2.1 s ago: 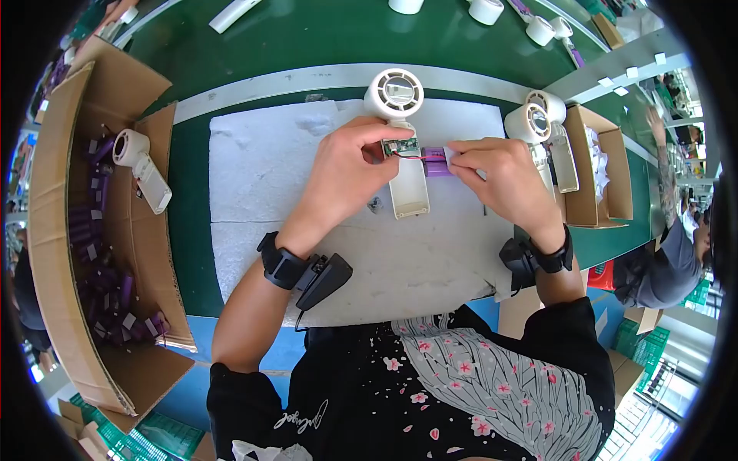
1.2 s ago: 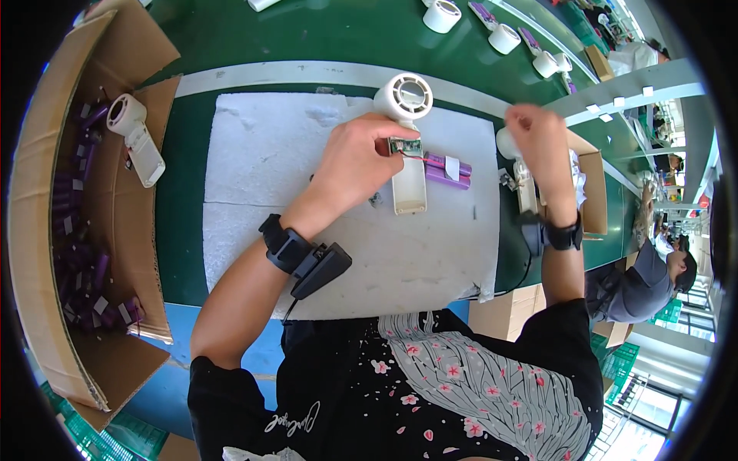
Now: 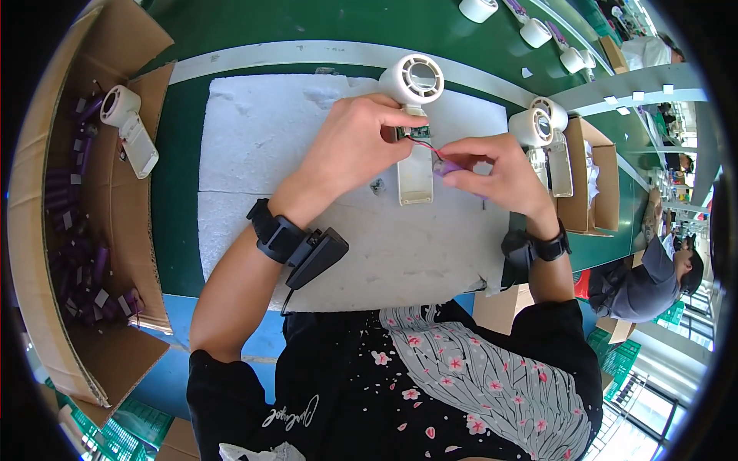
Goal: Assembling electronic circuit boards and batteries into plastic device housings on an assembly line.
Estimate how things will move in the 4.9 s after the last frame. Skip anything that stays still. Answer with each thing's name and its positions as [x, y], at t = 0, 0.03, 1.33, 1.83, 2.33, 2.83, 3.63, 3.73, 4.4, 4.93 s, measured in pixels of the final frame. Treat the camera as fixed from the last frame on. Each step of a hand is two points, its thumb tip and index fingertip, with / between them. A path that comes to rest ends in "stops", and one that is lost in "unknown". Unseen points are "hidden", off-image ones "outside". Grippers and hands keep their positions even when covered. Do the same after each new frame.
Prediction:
white handheld fan housing: [413, 127] [413, 127] [418, 126] [417, 124] [411, 128] outside stops
purple battery pack: [459, 176] [464, 180] [425, 177] [421, 172] [411, 175] [478, 6] stops
white handheld fan housing: hidden hidden hidden hidden [519, 21] [505, 0] [455, 38] [427, 146] [431, 162] [431, 162]
small green circuit board: hidden hidden hidden hidden hidden hidden hidden [407, 116] [399, 154] [401, 161]
left hand: [405, 143]/[422, 120] [406, 144]/[423, 121] [409, 133]/[424, 123] [410, 158]/[422, 124] [406, 163]/[420, 123] [398, 120]/[401, 84] [311, 50]/[306, 34] [250, 47]/[240, 32] [114, 237]/[104, 220] [436, 169]/[479, 173]
right hand: [451, 184]/[438, 141] [454, 193]/[439, 147] [430, 208]/[427, 152] [423, 201]/[432, 158] [422, 211]/[412, 151] [488, 12]/outside [506, 80]/[474, 34] [487, 117]/[443, 94] [479, 148]/[470, 132] [451, 178]/[469, 122]

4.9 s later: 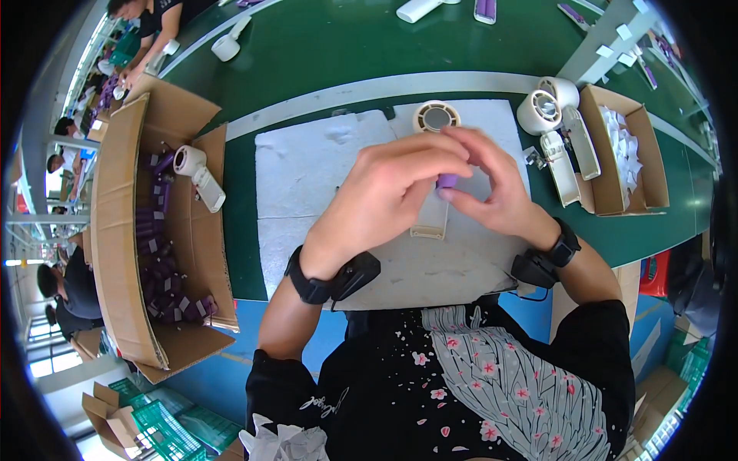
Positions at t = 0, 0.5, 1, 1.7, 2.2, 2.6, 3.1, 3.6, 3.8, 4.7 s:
white handheld fan housing: [434, 173] [434, 173] [452, 162] [451, 164] stops
purple battery pack: [446, 180] [481, 163] [475, 177] [475, 187] [476, 191] [486, 179] [481, 180] [480, 184] [479, 185] [477, 177]
small green circuit board: [415, 175] [419, 180] [429, 180] [434, 183] [433, 176] [425, 169] [426, 171] [427, 161] [431, 161] [447, 162]
left hand: [427, 175]/[462, 171] [434, 198]/[434, 168] [437, 200]/[432, 165] [424, 190]/[444, 174] [431, 193]/[444, 178] [436, 187]/[438, 174] [426, 187]/[433, 171] [425, 181]/[430, 155] [425, 180]/[432, 156] [430, 175]/[440, 151]
right hand: [448, 181]/[448, 127] [456, 166]/[466, 155] [446, 187]/[447, 168] [456, 191]/[454, 181] [458, 193]/[452, 182] [461, 179]/[452, 164] [449, 182]/[444, 173] [449, 186]/[446, 177] [450, 187]/[447, 180] [451, 177]/[445, 144]

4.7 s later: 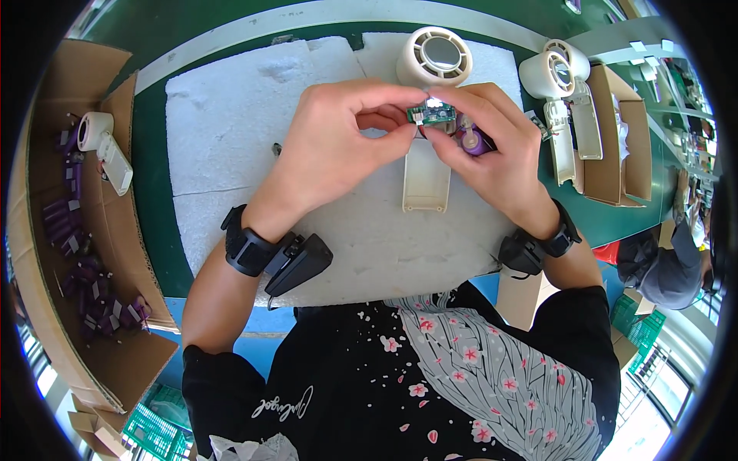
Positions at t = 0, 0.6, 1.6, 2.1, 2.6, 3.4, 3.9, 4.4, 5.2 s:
white handheld fan housing: [430, 119] [430, 119] [428, 120] [433, 118] [419, 110] [400, 101] [399, 103] [403, 97] [405, 90]
purple battery pack: [474, 139] [470, 136] [475, 142] [481, 130] [477, 131] [445, 116] [443, 117] [448, 116] [462, 114]
small green circuit board: [431, 114] [435, 117] [432, 123] [431, 127] [418, 116] [394, 107] [393, 107] [401, 103] [404, 94]
left hand: [408, 130]/[426, 99] [405, 129]/[419, 107] [406, 137]/[427, 104] [403, 126]/[436, 116] [392, 128]/[429, 110] [379, 120]/[402, 95] [376, 119]/[403, 92] [380, 115]/[404, 91] [394, 106]/[415, 84]
right hand: [434, 134]/[437, 91] [431, 129]/[430, 93] [437, 132]/[440, 111] [442, 126]/[456, 108] [469, 150]/[448, 102] [458, 135]/[464, 128] [460, 134]/[468, 132] [467, 127]/[470, 122] [635, 103]/[636, 99]

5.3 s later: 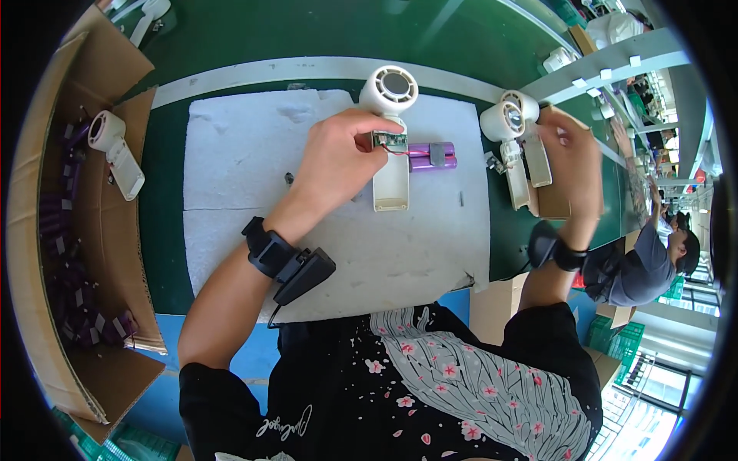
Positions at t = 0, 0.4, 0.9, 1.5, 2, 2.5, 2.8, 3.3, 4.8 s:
white handheld fan housing: [391, 137] [385, 141] [381, 147] [393, 144] [400, 140] [406, 138] [414, 132] outside outside
purple battery pack: [432, 157] [435, 189] [440, 188] [402, 192] [404, 185] [408, 177] [420, 174] [411, 7] [411, 7]
small green circuit board: hidden hidden hidden hidden hidden hidden hidden [212, 3] [245, 1]
left hand: [382, 151]/[398, 131] [374, 152]/[393, 130] [381, 156]/[394, 132] [382, 150]/[399, 130] [385, 159]/[401, 134] [390, 170]/[398, 133] [391, 164]/[403, 129] [120, 114]/[111, 107] [229, 24]/[207, 6]
right hand: [540, 132]/[542, 117] [434, 199]/[414, 160] [462, 233]/[411, 147] [408, 227]/[393, 162] [404, 211]/[400, 165] [405, 211]/[394, 147] [408, 208]/[397, 153] [410, 139]/[404, 115] [393, 145]/[403, 126]

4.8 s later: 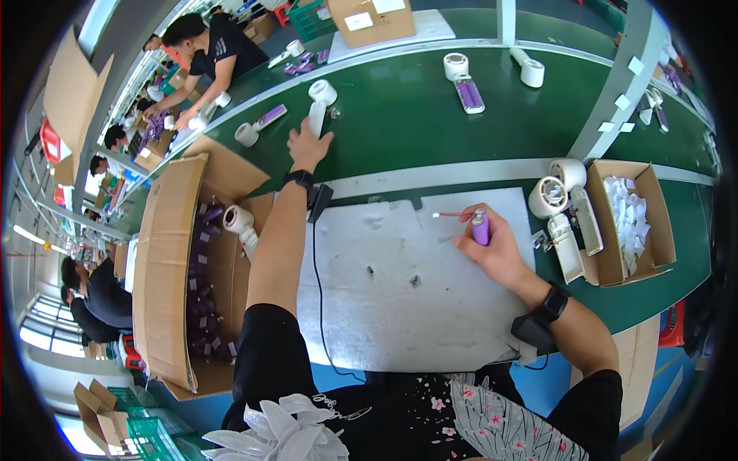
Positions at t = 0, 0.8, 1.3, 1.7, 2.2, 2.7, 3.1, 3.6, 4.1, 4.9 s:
white handheld fan housing: [318, 109] [454, 226] [460, 235] [456, 237] [455, 242] [453, 236] [453, 243] stops
purple battery pack: [481, 227] [486, 215] [484, 242] [473, 267] [472, 272] [475, 261] [484, 244] [483, 256] [477, 258] [477, 259]
small green circuit board: [334, 113] [427, 228] [434, 239] [440, 243] [434, 246] [434, 243] [428, 241] [435, 248] [436, 250] [434, 241]
left hand: [328, 133]/[305, 117] [446, 262]/[446, 239] [444, 251]/[441, 236] [445, 258]/[444, 241] [444, 257]/[442, 241] [441, 255]/[441, 240] [437, 253]/[438, 238] [442, 254]/[444, 242] [440, 259]/[446, 245] [436, 256]/[440, 231]
right hand: [454, 240]/[461, 222] [463, 227]/[475, 215] [469, 248]/[475, 232] [463, 265]/[465, 254] [464, 268]/[465, 258] [460, 263]/[463, 254] [463, 241]/[464, 225] [458, 251]/[458, 243] [451, 259]/[448, 251] [452, 260]/[450, 252]

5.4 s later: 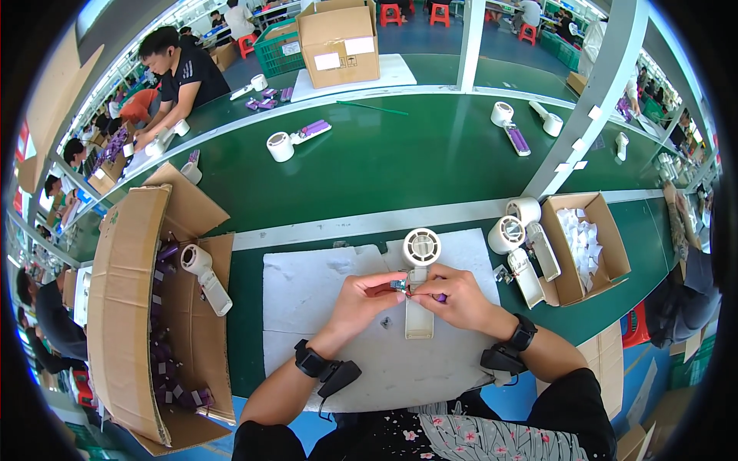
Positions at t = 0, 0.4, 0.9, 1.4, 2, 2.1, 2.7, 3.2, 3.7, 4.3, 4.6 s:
small green circuit board: [399, 285] [403, 290] [402, 278] [404, 280] [406, 279] [406, 280] [407, 279] [416, 286] [422, 281] [418, 289] [418, 278]
right hand: [418, 299]/[416, 294] [419, 303]/[417, 299] [421, 296]/[419, 292] [421, 299]/[419, 294] [422, 297]/[424, 294] [423, 297]/[425, 293] [422, 295]/[426, 292] [419, 297]/[415, 275] [419, 293]/[418, 270] [413, 295]/[410, 277] [414, 286]/[416, 268]

